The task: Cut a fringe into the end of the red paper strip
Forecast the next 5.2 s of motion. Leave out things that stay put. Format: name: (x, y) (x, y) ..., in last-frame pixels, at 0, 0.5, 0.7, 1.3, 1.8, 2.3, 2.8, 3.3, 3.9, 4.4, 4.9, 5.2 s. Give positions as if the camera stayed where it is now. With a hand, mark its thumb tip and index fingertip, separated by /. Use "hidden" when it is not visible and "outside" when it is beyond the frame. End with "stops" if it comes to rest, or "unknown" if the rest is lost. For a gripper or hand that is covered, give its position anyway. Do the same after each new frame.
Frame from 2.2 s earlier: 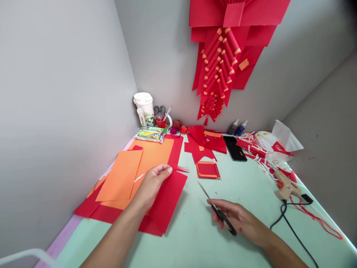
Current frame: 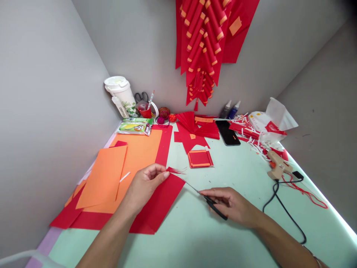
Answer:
red paper strip: (160, 198) (160, 198) (160, 199) (161, 199) (161, 200) (161, 200) (162, 200) (162, 202) (164, 202) (165, 204) (166, 204) (167, 206)
left hand: (170, 172)/(166, 175) (170, 172)/(167, 175) (171, 173)/(167, 175) (171, 173)/(167, 176) (171, 174)/(168, 177) (171, 174)/(167, 177) (172, 173)/(168, 177) (174, 175)/(169, 180) (174, 176)/(169, 181) (175, 176)/(171, 182) (176, 177)/(172, 182) (178, 179)/(173, 184)

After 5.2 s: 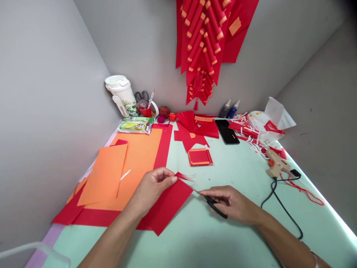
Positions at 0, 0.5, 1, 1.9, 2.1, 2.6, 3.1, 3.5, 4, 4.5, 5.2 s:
red paper strip: (168, 203) (168, 203) (169, 204) (171, 205) (171, 205) (172, 205) (172, 207) (173, 207) (168, 200) (161, 194) (163, 195)
left hand: (178, 177)/(174, 182) (179, 177)/(175, 182) (179, 179)/(175, 185) (180, 180)/(176, 187) (180, 180)/(176, 187) (181, 180)/(177, 187) (182, 182)/(178, 188) (183, 183)/(179, 187) (175, 177)/(173, 182) (170, 172)/(168, 176) (172, 173)/(168, 177)

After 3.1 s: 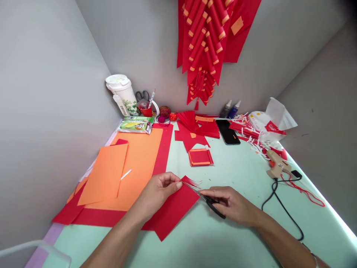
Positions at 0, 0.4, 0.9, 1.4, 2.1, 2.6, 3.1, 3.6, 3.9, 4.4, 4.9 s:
red paper strip: (173, 207) (174, 208) (169, 200) (162, 194) (164, 196) (164, 196) (164, 196) (164, 196) (164, 196) (165, 197) (168, 199)
left hand: (184, 182)/(179, 188) (184, 183)/(180, 188) (176, 177)/(174, 182) (171, 172)/(169, 176) (173, 173)/(169, 177) (173, 173)/(169, 178) (173, 173)/(169, 178) (172, 173)/(168, 179) (173, 173)/(169, 178) (173, 174)/(169, 178) (176, 176)/(171, 182)

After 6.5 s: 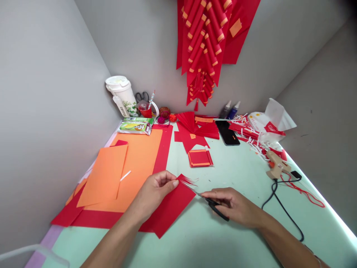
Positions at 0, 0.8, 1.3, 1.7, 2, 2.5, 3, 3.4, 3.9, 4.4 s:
red paper strip: (170, 205) (172, 206) (173, 207) (174, 208) (174, 209) (173, 212) (171, 212) (164, 196) stops
left hand: (179, 180)/(175, 187) (182, 180)/(177, 187) (182, 181)/(178, 189) (182, 181)/(179, 190) (183, 182)/(179, 188) (184, 183)/(179, 189) (183, 184)/(180, 190) (170, 173)/(168, 177) stops

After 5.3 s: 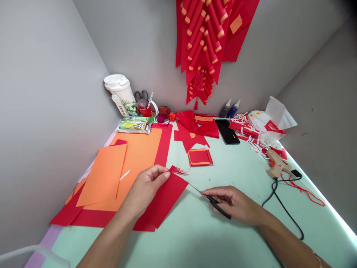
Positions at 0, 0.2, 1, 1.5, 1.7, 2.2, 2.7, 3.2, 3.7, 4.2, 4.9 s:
red paper strip: (165, 195) (165, 196) (165, 195) (166, 196) (166, 198) (167, 198) (168, 201) (170, 203) (170, 204) stops
left hand: (170, 172)/(168, 178) (170, 173)/(168, 178) (170, 173)/(168, 178) (172, 174)/(170, 179) (173, 175)/(171, 181) (174, 175)/(171, 181) (176, 177)/(173, 184) (179, 178)/(176, 186) (180, 178)/(175, 186) (181, 179)/(178, 186) (181, 179)/(179, 187)

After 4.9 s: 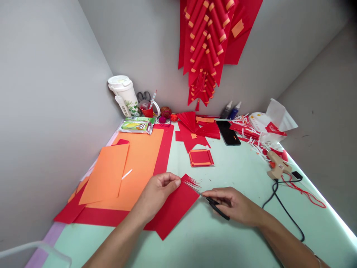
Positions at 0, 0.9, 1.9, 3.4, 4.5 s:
red paper strip: (174, 205) (174, 210) (167, 199) stops
left hand: (182, 179)/(181, 187) (183, 181)/(181, 188) (173, 173)/(172, 180) stops

